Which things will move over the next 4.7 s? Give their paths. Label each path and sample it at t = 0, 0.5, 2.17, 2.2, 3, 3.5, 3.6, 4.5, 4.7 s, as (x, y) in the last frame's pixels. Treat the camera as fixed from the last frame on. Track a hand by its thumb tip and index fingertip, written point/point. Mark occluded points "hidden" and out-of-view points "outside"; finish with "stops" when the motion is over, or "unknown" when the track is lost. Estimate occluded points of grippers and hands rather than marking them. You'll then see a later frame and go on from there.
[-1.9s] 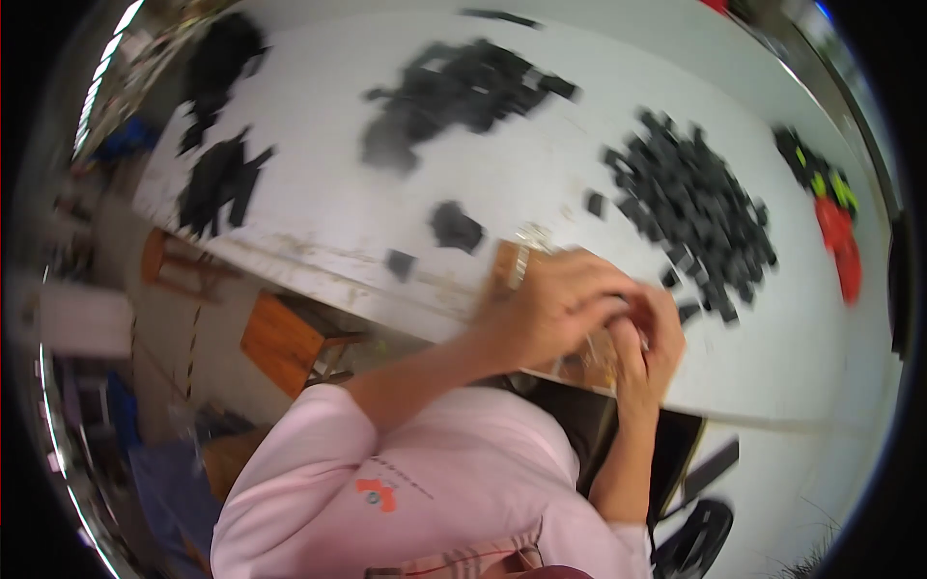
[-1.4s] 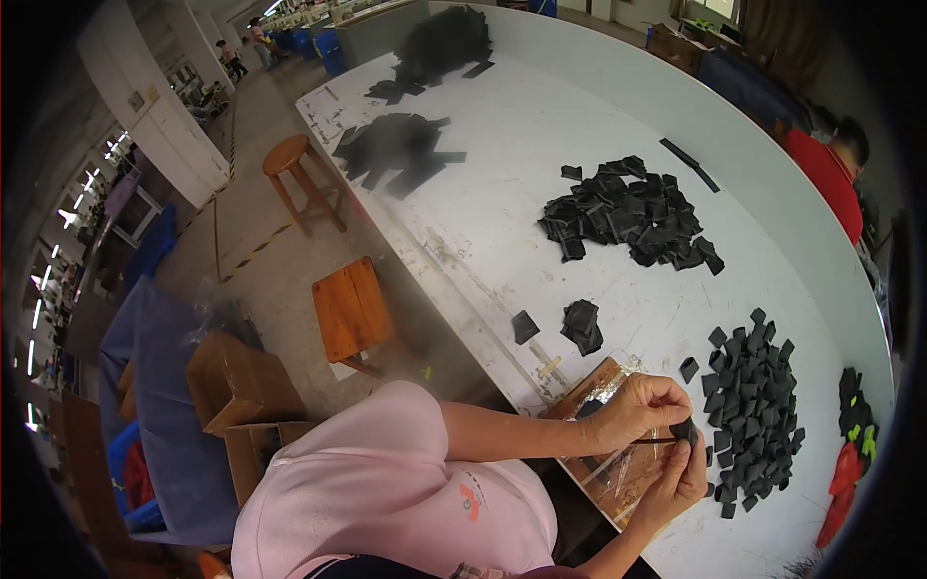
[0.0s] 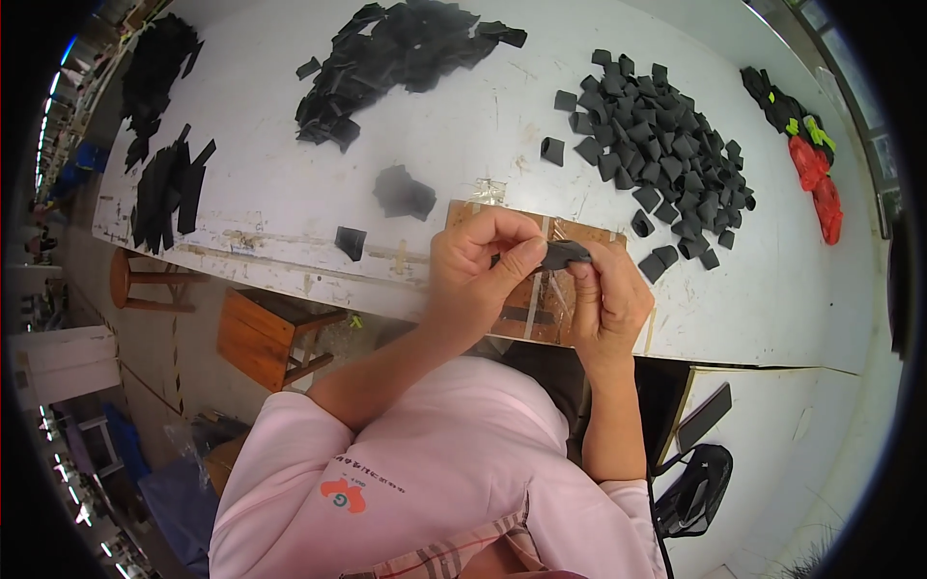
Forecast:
small black fabric sleeve: hidden hidden (551, 290) (550, 291) (554, 291) (567, 287) (570, 288) (578, 287) (567, 278)
left hand: (538, 246)/(538, 238) (519, 242)/(525, 235) (541, 300)/(538, 293) (542, 299)/(538, 295) (546, 299)/(544, 296) (557, 297)/(548, 300) (557, 297)/(549, 299) (570, 303)/(559, 307) (559, 291)/(552, 292)
right hand: (575, 260)/(578, 248) (563, 256)/(568, 252) (558, 310)/(566, 306) (557, 312)/(564, 307) (557, 312)/(561, 302) (575, 294)/(576, 294) (575, 294)/(578, 296) (582, 294)/(584, 291) (573, 294)/(576, 286)

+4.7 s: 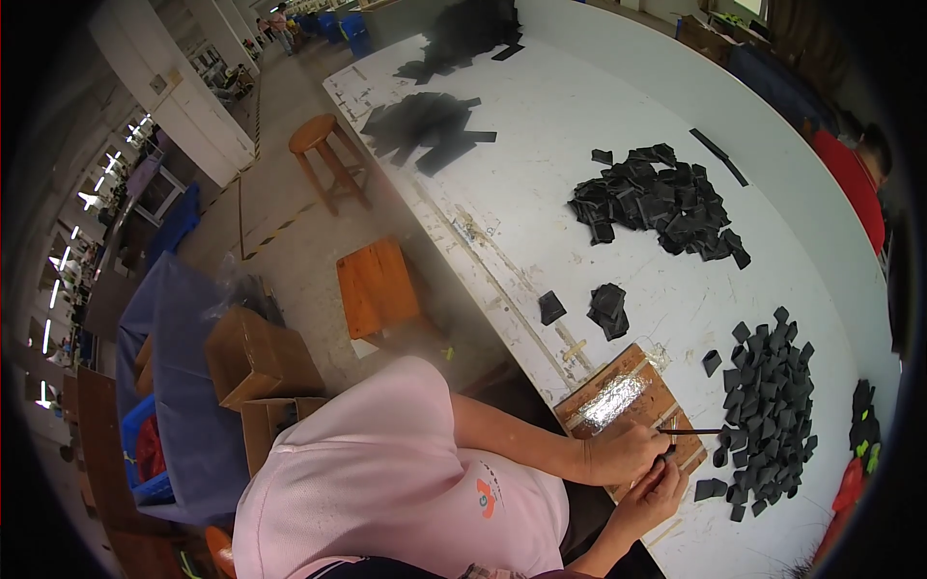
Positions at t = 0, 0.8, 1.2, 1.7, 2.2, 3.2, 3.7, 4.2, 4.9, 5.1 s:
small black fabric sleeve: (668, 453) (666, 460) (688, 434) (691, 428) (686, 432) (698, 437) (698, 444) (706, 445) (694, 423) (700, 434)
left hand: (656, 458)/(652, 455) (657, 442)/(667, 435) (678, 413)/(700, 412) (678, 415)/(686, 413) (684, 406)/(691, 406) (702, 421)/(698, 425) (708, 441)/(713, 436) (713, 430)/(712, 427) (697, 427)/(705, 419) (694, 435)/(705, 429)
right hand: (663, 465)/(667, 463) (683, 466)/(669, 476) (712, 429)/(692, 444) (713, 427)/(695, 441) (714, 427)/(693, 436) (715, 432)/(703, 432) (715, 431)/(708, 428) (703, 446)/(716, 442) (696, 437)/(701, 432) (695, 440)/(700, 435)

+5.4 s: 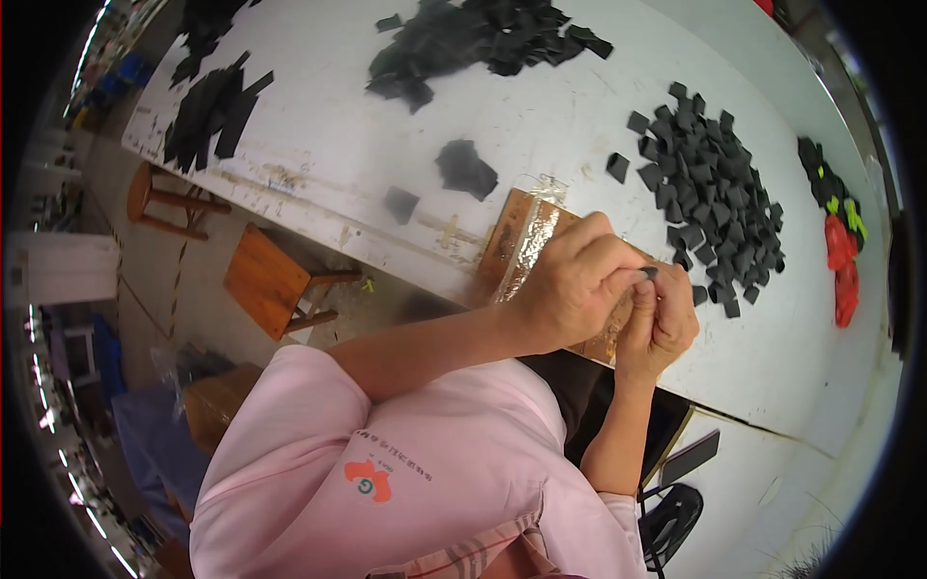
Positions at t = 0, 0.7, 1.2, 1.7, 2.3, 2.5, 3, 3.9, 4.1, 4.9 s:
small black fabric sleeve: (401, 204) (473, 215) (626, 323) (633, 344) (615, 310) (610, 299) (605, 309) (630, 274) (648, 287) (619, 260)
left hand: (632, 270)/(633, 260) (470, 222)/(463, 216) (604, 337)/(615, 310) (623, 331)/(623, 329) (604, 318)/(606, 316) (596, 294)/(597, 290) (580, 297)/(587, 290) (615, 259)/(628, 222) (632, 269)/(655, 245) (590, 242)/(596, 235)
right hand: (639, 273)/(641, 270) (571, 299)/(562, 300) (642, 310)/(635, 297) (653, 321)/(639, 317) (615, 319)/(622, 314) (607, 314)/(615, 305) (627, 308)/(611, 317) (648, 259)/(635, 268) (643, 293)/(658, 273) (628, 276)/(635, 268)

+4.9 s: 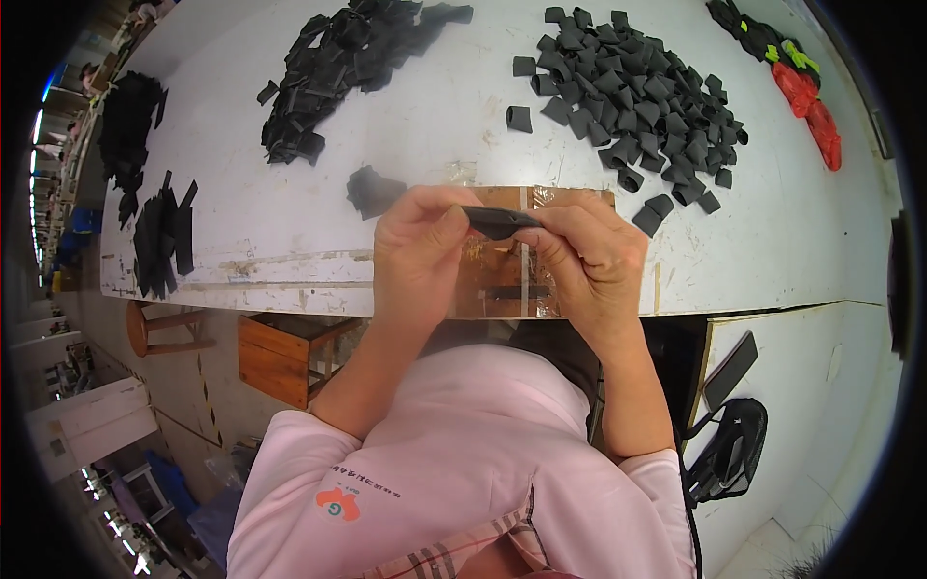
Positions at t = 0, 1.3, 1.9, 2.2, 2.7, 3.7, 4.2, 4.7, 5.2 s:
small black fabric sleeve: hidden (382, 201) (507, 287) (521, 322) (529, 329) (542, 281) (556, 263) (523, 278) (527, 234)
left hand: (462, 218)/(465, 208) (361, 193)/(359, 193) (468, 294)/(476, 285) (493, 268)/(511, 284) (515, 313)/(519, 305) (532, 274)/(523, 273) (532, 273)/(533, 262) (497, 261)/(496, 245) (500, 214)/(507, 195)
right hand: (528, 231)/(531, 219) (533, 260)/(518, 275) (533, 273)/(515, 265) (535, 307)/(530, 268) (540, 315)/(535, 271) (542, 270)/(551, 267) (566, 259)/(563, 262) (552, 235)/(554, 265) (540, 202)/(539, 231)

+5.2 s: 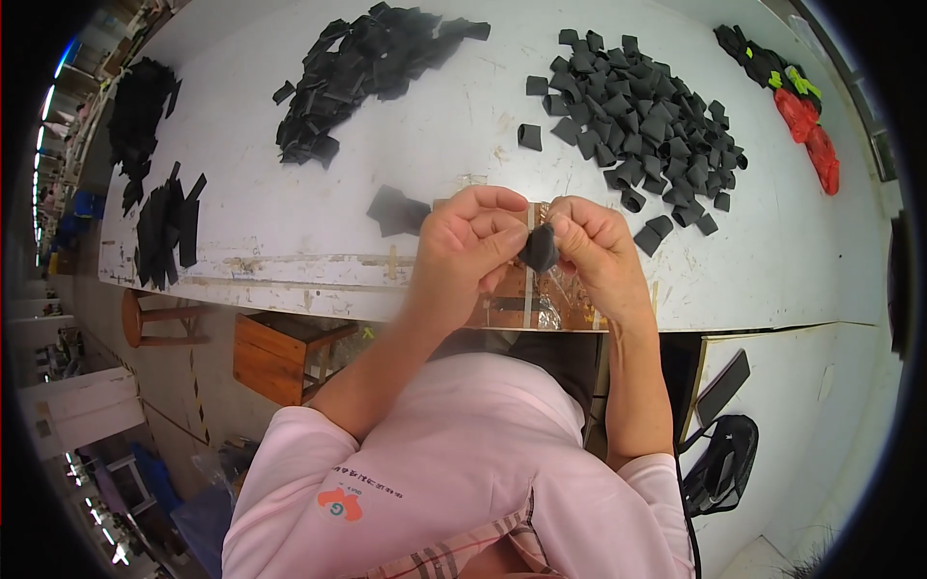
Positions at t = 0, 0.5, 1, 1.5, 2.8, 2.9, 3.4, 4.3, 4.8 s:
small black fabric sleeve: (540, 248) (534, 243) (515, 226) (519, 240) hidden hidden hidden hidden hidden
small black fabric sleeve: hidden hidden hidden hidden (403, 208) (426, 215) (526, 272) (523, 255) (526, 273)
left hand: (516, 227)/(522, 209) (516, 219)/(517, 177) (467, 206)/(483, 207) (485, 223)/(492, 225) (391, 204)/(389, 205) (409, 211)/(410, 209) (503, 255)/(497, 254) (513, 277)/(513, 273) (514, 274)/(517, 253)
right hand: (554, 218)/(551, 245) (544, 222)/(548, 238) (542, 250)/(553, 230) (539, 261)/(548, 239) (500, 305)/(502, 303) (498, 303)/(505, 298) (530, 288)/(539, 292) (537, 283)/(539, 270) (540, 268)/(547, 264)

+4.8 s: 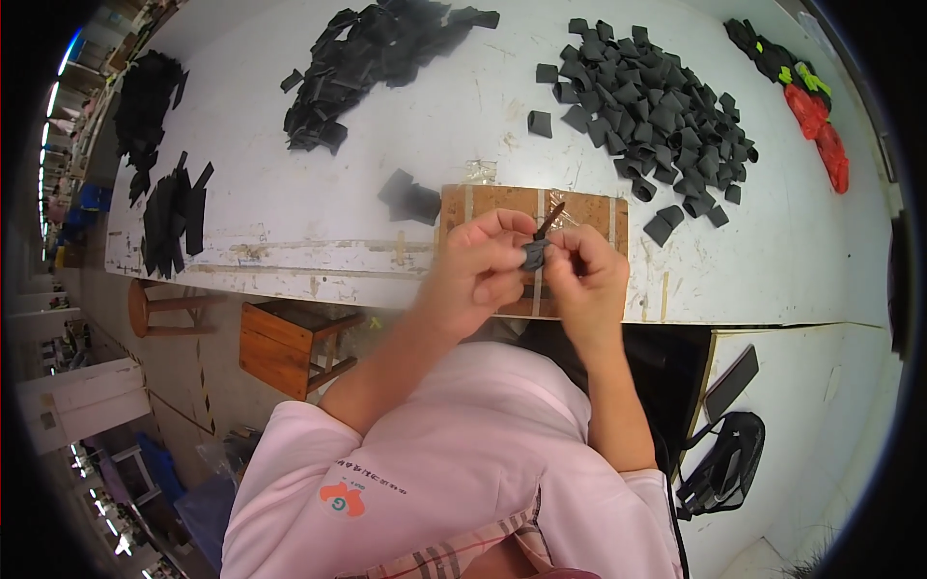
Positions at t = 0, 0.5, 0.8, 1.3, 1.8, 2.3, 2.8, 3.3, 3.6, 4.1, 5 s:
small black fabric sleeve: (535, 256) (542, 228) (541, 229) (543, 223) (556, 218) (527, 200) (533, 217) (533, 230) (563, 211) (541, 213) (549, 216)
left hand: (522, 256)/(525, 235) (511, 214)/(518, 191) (506, 216)/(525, 197) (533, 220)/(531, 172) (541, 218)/(558, 198) (488, 182)/(508, 179) (501, 206)/(513, 199) (511, 229)/(516, 215) (546, 211)/(559, 195) (531, 218)/(539, 209) (530, 218)/(540, 213)
right hand: (548, 251)/(556, 248) (566, 201)/(564, 228) (567, 199)/(563, 227) (563, 201)/(569, 208) (555, 231)/(564, 215) (546, 230)/(559, 211) (557, 229)/(568, 213) (556, 225)/(554, 213) (560, 227)/(561, 205) (552, 233)/(554, 217) (567, 233)/(568, 225)

